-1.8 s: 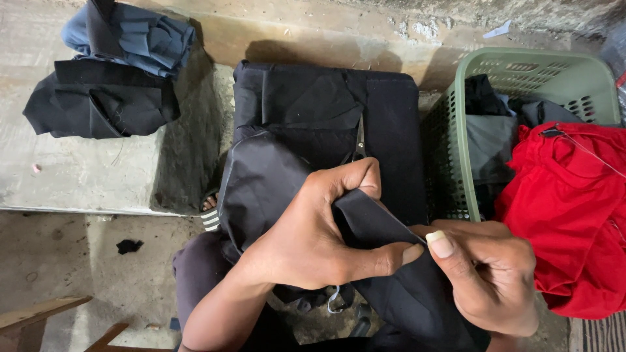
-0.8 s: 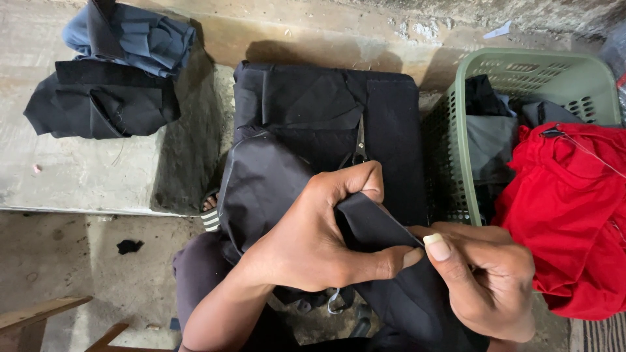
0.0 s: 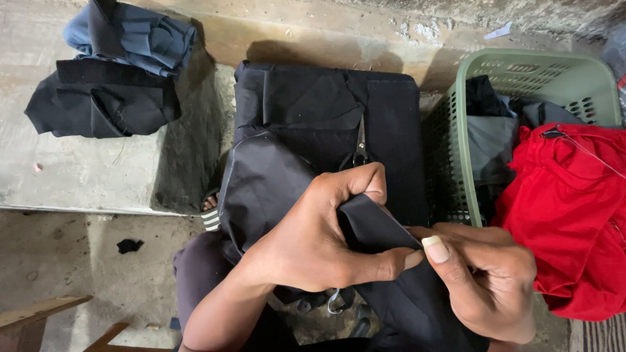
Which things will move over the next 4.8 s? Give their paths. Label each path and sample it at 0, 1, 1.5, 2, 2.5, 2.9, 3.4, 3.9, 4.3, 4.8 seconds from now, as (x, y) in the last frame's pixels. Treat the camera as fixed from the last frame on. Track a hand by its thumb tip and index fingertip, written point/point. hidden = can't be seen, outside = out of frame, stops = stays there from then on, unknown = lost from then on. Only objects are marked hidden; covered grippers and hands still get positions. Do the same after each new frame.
small metal thread snips: hidden hidden hidden hidden hidden (460, 259) (492, 260) (480, 260) hidden hidden
left hand: (420, 253)/(353, 217) (420, 254)/(355, 217) (420, 254)/(355, 219) (420, 256)/(360, 223) (419, 259)/(360, 225) (417, 247)/(344, 213) (390, 247)/(321, 220) (404, 248)/(339, 228) (416, 258)/(338, 223) (414, 255)/(338, 217)
right hand: (430, 242)/(445, 274) (429, 239)/(425, 265) (428, 238)/(425, 266) (425, 241)/(407, 244) (425, 241)/(409, 246) (419, 270)/(428, 243) (454, 258)/(466, 257) (452, 260)/(451, 252) (445, 248)/(403, 235) (438, 243)/(461, 282)

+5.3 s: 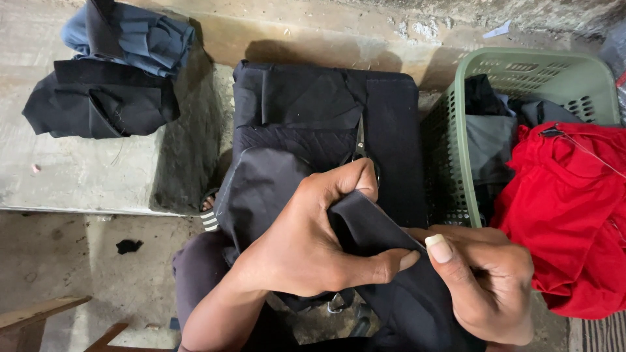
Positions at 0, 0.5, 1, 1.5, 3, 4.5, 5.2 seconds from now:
left hand: (415, 253)/(343, 216) (415, 253)/(344, 216) (415, 256)/(346, 220) (416, 256)/(345, 220) (416, 258)/(351, 220) (418, 263)/(354, 222) (419, 262)/(357, 218)
right hand: (433, 239)/(469, 281) (430, 242)/(460, 281) (429, 246)/(409, 257) (429, 247)/(413, 261) (427, 243)/(411, 261) (432, 243)/(407, 248) (429, 242)/(439, 280)

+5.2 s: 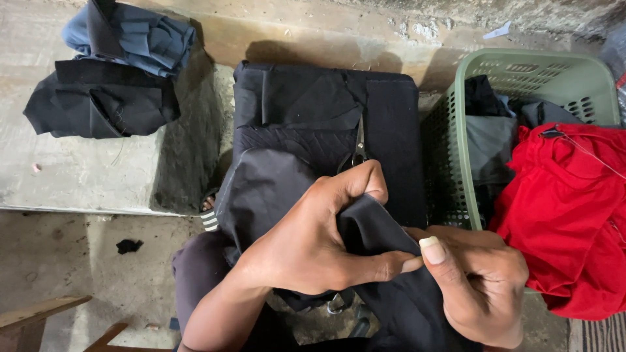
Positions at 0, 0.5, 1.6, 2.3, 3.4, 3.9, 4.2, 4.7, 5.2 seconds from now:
dark gray garment: (373, 233) (371, 226) (361, 230) (361, 233) (362, 232) (365, 230) (365, 230) (365, 222) (388, 261)
small metal thread snips: hidden (423, 234) (466, 261) hidden hidden hidden hidden (452, 250) (515, 248)
left hand: (418, 261)/(356, 217) (418, 251)/(350, 213) (396, 255)/(335, 204) (410, 256)/(339, 213) (411, 255)/(345, 209) (412, 250)/(343, 211) (413, 252)/(346, 210) (414, 235)/(343, 209) (382, 231)/(308, 226)
right hand: (428, 242)/(439, 280) (443, 236)/(422, 251) (485, 269)/(438, 245) (436, 248)/(453, 285) (432, 246)/(471, 287) (434, 243)/(465, 284) (435, 243)/(456, 282) (407, 263)/(411, 241) (472, 244)/(484, 236)

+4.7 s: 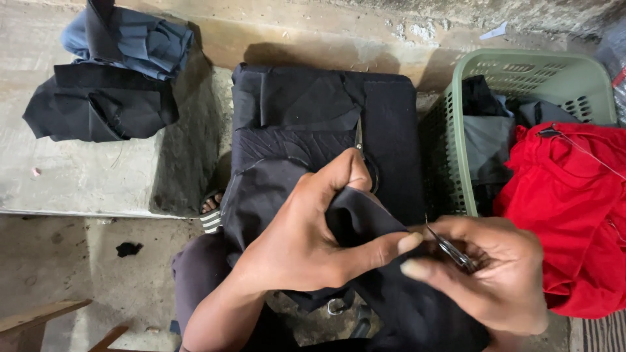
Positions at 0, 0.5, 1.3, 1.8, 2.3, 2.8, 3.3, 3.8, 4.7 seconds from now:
dark gray garment: (365, 223) (387, 262) (365, 305) (353, 289) (348, 300) (351, 297) stops
small metal thread snips: (452, 250) (515, 247) (476, 270) (409, 287) hidden hidden hidden hidden hidden
left hand: (413, 236)/(342, 210) (381, 232)/(308, 228) (379, 280)/(301, 243) (380, 322)/(309, 274) (377, 329)/(313, 286) (383, 326)/(314, 282) (381, 326)/(311, 282) (383, 327)/(313, 283) (384, 325)/(316, 279)
right hand: (407, 264)/(410, 241) (471, 244)/(483, 236) (436, 265)/(445, 271) (423, 288)/(386, 275) (417, 301)/(439, 338) (424, 301)/(453, 339) (421, 298)/(452, 339) (420, 299)/(441, 338) (421, 300)/(435, 335)

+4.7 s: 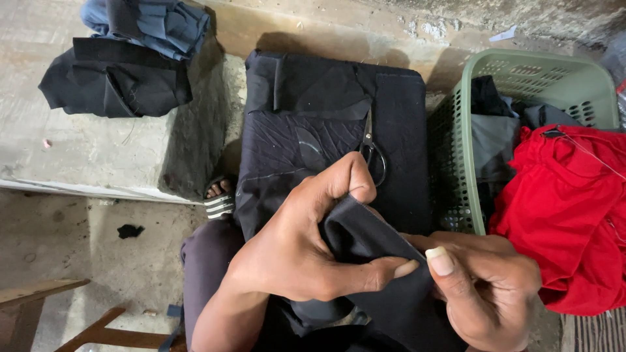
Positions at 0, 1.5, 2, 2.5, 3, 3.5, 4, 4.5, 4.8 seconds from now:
dark gray garment: (374, 244) (374, 241) (374, 237) (376, 239) (382, 235) stops
left hand: (409, 264)/(348, 215) (408, 259)/(351, 210) (409, 259)/(351, 208) (411, 258)/(351, 209) (414, 255)/(364, 201) (416, 259)/(365, 205) (420, 255)/(364, 203) (422, 257)/(368, 205) (418, 253)/(367, 202)
right hand: (439, 254)/(448, 292) (430, 246)/(422, 275) (432, 243)/(456, 287) (433, 245)/(434, 282) (436, 245)/(408, 253) (436, 240)/(436, 278) (441, 240)/(460, 287) (440, 241)/(449, 284) (439, 242)/(420, 264)

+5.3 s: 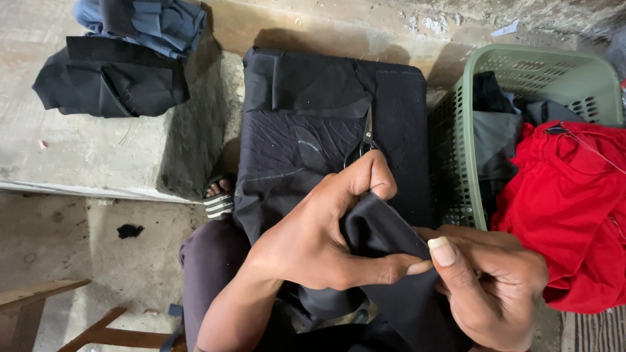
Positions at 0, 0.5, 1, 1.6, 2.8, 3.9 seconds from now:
dark gray garment: (385, 242) (386, 244) (380, 227) (404, 262) (410, 244) (405, 251)
small metal thread snips: hidden hidden (461, 244) (513, 265) (475, 255) hidden
left hand: (420, 262)/(370, 209) (421, 265)/(371, 210) (415, 239)/(368, 202) (396, 224)/(357, 230) (450, 262)/(385, 219) (453, 268)/(384, 224)
right hand: (438, 240)/(433, 280) (437, 242)/(438, 280) (421, 248)/(428, 229) (468, 262)/(476, 249) (504, 263)/(441, 241) (471, 257)/(441, 270)

